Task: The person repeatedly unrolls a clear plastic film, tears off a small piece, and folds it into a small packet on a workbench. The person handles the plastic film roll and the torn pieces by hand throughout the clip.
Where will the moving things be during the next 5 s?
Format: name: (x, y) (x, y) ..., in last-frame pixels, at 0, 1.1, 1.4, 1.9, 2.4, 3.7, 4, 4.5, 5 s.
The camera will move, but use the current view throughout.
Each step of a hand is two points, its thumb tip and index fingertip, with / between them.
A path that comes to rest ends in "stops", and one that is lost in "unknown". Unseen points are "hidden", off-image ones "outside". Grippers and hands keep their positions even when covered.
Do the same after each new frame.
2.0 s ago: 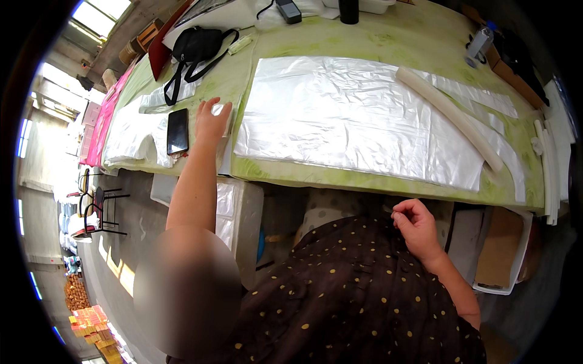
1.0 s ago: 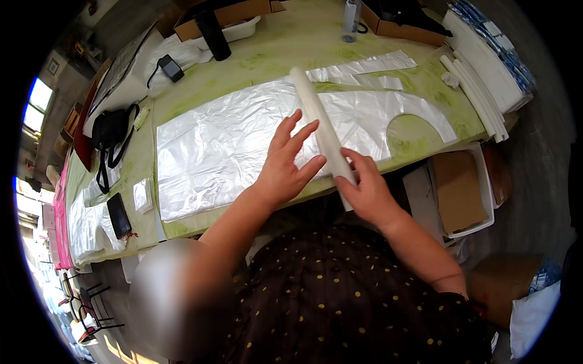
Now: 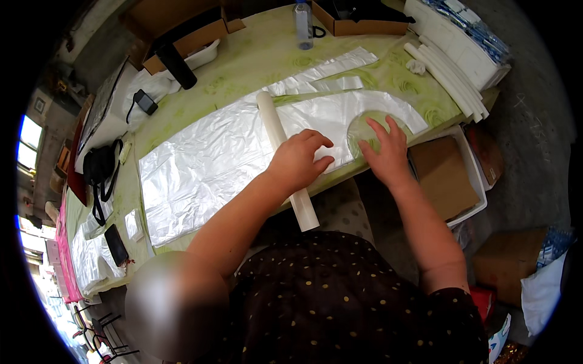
cream-colored rolling tube: (284, 155) (277, 155) (273, 156) (275, 153) (264, 167) (240, 174) (239, 174) (231, 178) (216, 184)
translucent plastic apron: (264, 150) (247, 156) (250, 155) (257, 157) (263, 156) (265, 156) (263, 155) (245, 158) (230, 164)
left hand: (329, 158)/(326, 148) (182, 164)/(176, 159) (214, 129)/(207, 123) (267, 157)/(259, 129) (272, 163)/(269, 152) (248, 192)/(238, 170) (244, 191)/(236, 169) (240, 190)/(249, 172) (237, 200)/(230, 175)
right hand: (362, 146)/(369, 124) (302, 212)/(292, 200) (297, 221)/(286, 210) (294, 224)/(281, 217) (296, 223)/(284, 213) (370, 85)/(376, 61) (288, 131)/(290, 107) (236, 206)/(224, 195) (265, 238)/(254, 234)

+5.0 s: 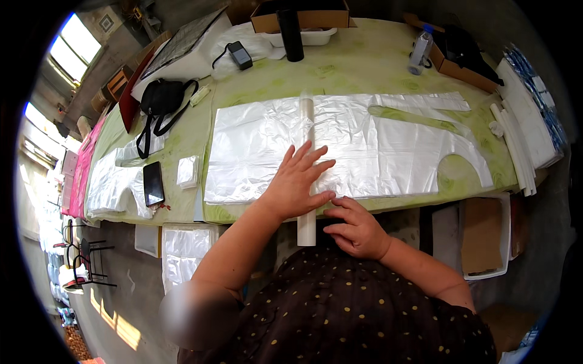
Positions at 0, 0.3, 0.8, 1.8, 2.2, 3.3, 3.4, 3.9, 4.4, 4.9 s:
cream-colored rolling tube: (307, 166) (268, 167) (222, 157) (318, 170) (330, 157) (350, 162) (350, 162) (351, 157) (363, 187) (359, 184)
translucent plastic apron: (301, 150) (268, 154) (224, 148) (313, 157) (326, 148) (347, 155) (348, 155) (348, 147) (357, 177) (353, 173)
left hand: (325, 189)/(327, 163) (261, 179)/(264, 156) (250, 171)/(221, 148) (335, 174)/(294, 149) (350, 176)/(307, 145) (360, 198)/(355, 160) (362, 198)/(355, 160) (366, 210)/(351, 159) (330, 120)/(319, 114) (316, 121)/(316, 122)
right hand: (337, 235)/(331, 228) (351, 236)/(347, 230) (358, 239)/(356, 236) (337, 251)/(345, 192) (347, 240)/(353, 188) (360, 237)/(370, 194) (360, 238)/(370, 193) (367, 240)/(375, 192) (386, 257)/(388, 213) (385, 253)/(388, 207)

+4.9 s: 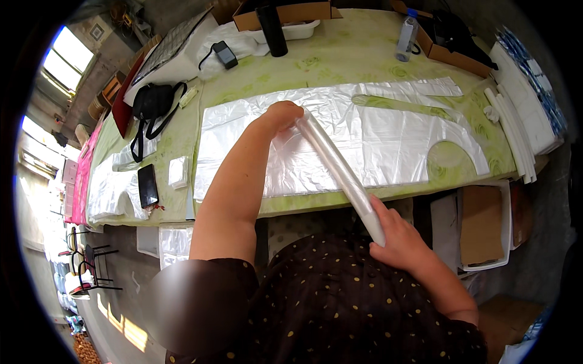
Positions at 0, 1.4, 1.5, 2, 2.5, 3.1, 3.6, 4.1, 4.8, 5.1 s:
cream-colored rolling tube: (346, 175) (360, 134) (363, 117) (351, 125) (366, 119) stops
translucent plastic apron: (339, 164) (336, 187) (336, 187) (338, 187) (337, 190) (337, 171) (333, 157) (329, 166) (338, 179) (337, 165)
left hand: (301, 114)/(301, 115) (324, 210)/(350, 194) (324, 210)/(350, 193) (323, 207)/(347, 184) (326, 204)/(338, 168) (323, 193)/(321, 156) (342, 197)/(343, 159) (344, 196)/(333, 155) (323, 182)/(328, 166) (323, 175)/(316, 151)
right hand: (374, 245)/(375, 198) (405, 157)/(404, 134) (405, 145)/(406, 123) (398, 146)/(396, 122) (361, 199)/(347, 178) (346, 182)/(346, 180) (340, 161)/(344, 159) (343, 180)/(345, 171) (356, 188)/(352, 179) (346, 173)/(352, 174)

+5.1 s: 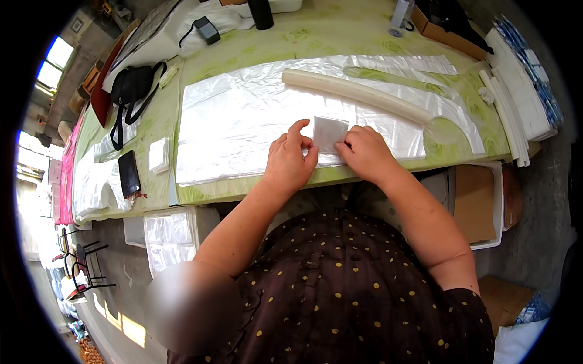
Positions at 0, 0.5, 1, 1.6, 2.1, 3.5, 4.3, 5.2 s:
cream-colored rolling tube: (360, 92) (360, 92) (360, 92) (360, 92) (360, 92) (356, 92) (349, 128) (343, 131)
translucent plastic apron: (329, 138) (332, 137) (328, 141) (326, 203) (280, 187) (158, 153) stops
translucent plastic apron: (307, 111) (307, 111) (307, 111) (307, 111) (307, 111) (307, 111) (307, 111) (315, 121)
right hand: (338, 147)/(345, 149) (342, 145)/(345, 124) (335, 151)/(336, 130) (336, 196)/(337, 181) (338, 198)/(339, 184) (408, 129)/(404, 105) (389, 167)/(391, 152) (411, 149)/(409, 139)

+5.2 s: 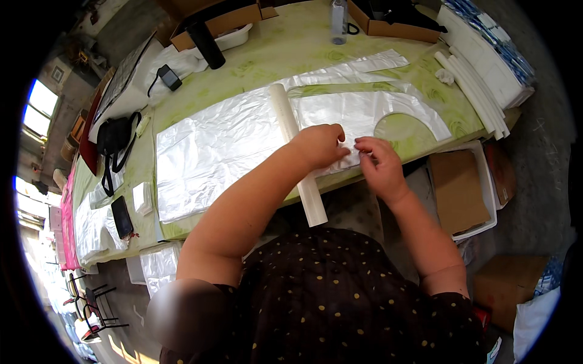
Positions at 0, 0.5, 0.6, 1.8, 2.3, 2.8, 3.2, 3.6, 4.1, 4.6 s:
cream-colored rolling tube: (297, 151) (297, 151) (297, 151) (297, 151) (297, 151) (297, 151) (297, 151) (294, 152) (279, 155) (267, 160)
translucent plastic apron: (278, 146) (277, 146) (278, 146) (277, 146) (281, 146) (263, 144) (259, 149) (270, 144) (271, 145) (275, 148)
left hand: (343, 149)/(338, 143) (335, 140)/(334, 141) (335, 140)/(334, 141) (337, 141)/(333, 142) (358, 104)/(352, 103) (193, 118)/(196, 116) (191, 149)/(182, 138) (284, 163)/(277, 139) (285, 156)/(287, 129) (272, 171)/(263, 144)
right hand: (363, 154)/(359, 145) (367, 163)/(363, 154) (357, 158)/(354, 148) (361, 137)/(357, 120) (366, 124)/(356, 98) (380, 113)/(383, 91) (389, 108)/(402, 86) (346, 160)/(342, 144) (298, 197)/(289, 186) (291, 161)/(290, 139)

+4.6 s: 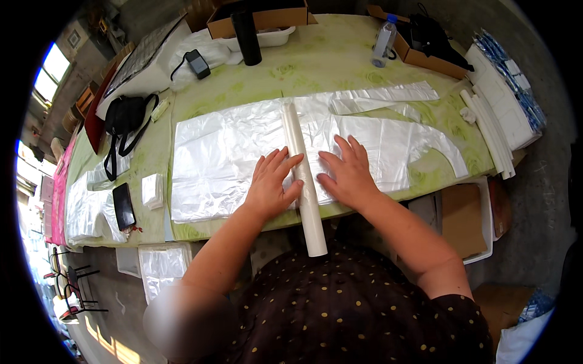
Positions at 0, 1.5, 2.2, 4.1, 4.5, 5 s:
cream-colored rolling tube: (302, 173) (297, 174) (287, 179) (270, 208) (270, 213) (277, 207)
translucent plastic apron: (296, 158) (291, 157) (278, 160) (268, 182) (268, 192) (276, 184)
left hand: (303, 185)/(298, 155) (298, 182)/(289, 161) (287, 179)/(291, 172) (266, 213)/(284, 213) (285, 245)/(275, 223) (279, 241)/(275, 228)
right hand: (322, 176)/(324, 155) (283, 195)/(271, 167) (301, 206)/(294, 199) (304, 238)/(298, 221) (281, 221)/(280, 227) (288, 226)/(289, 235)

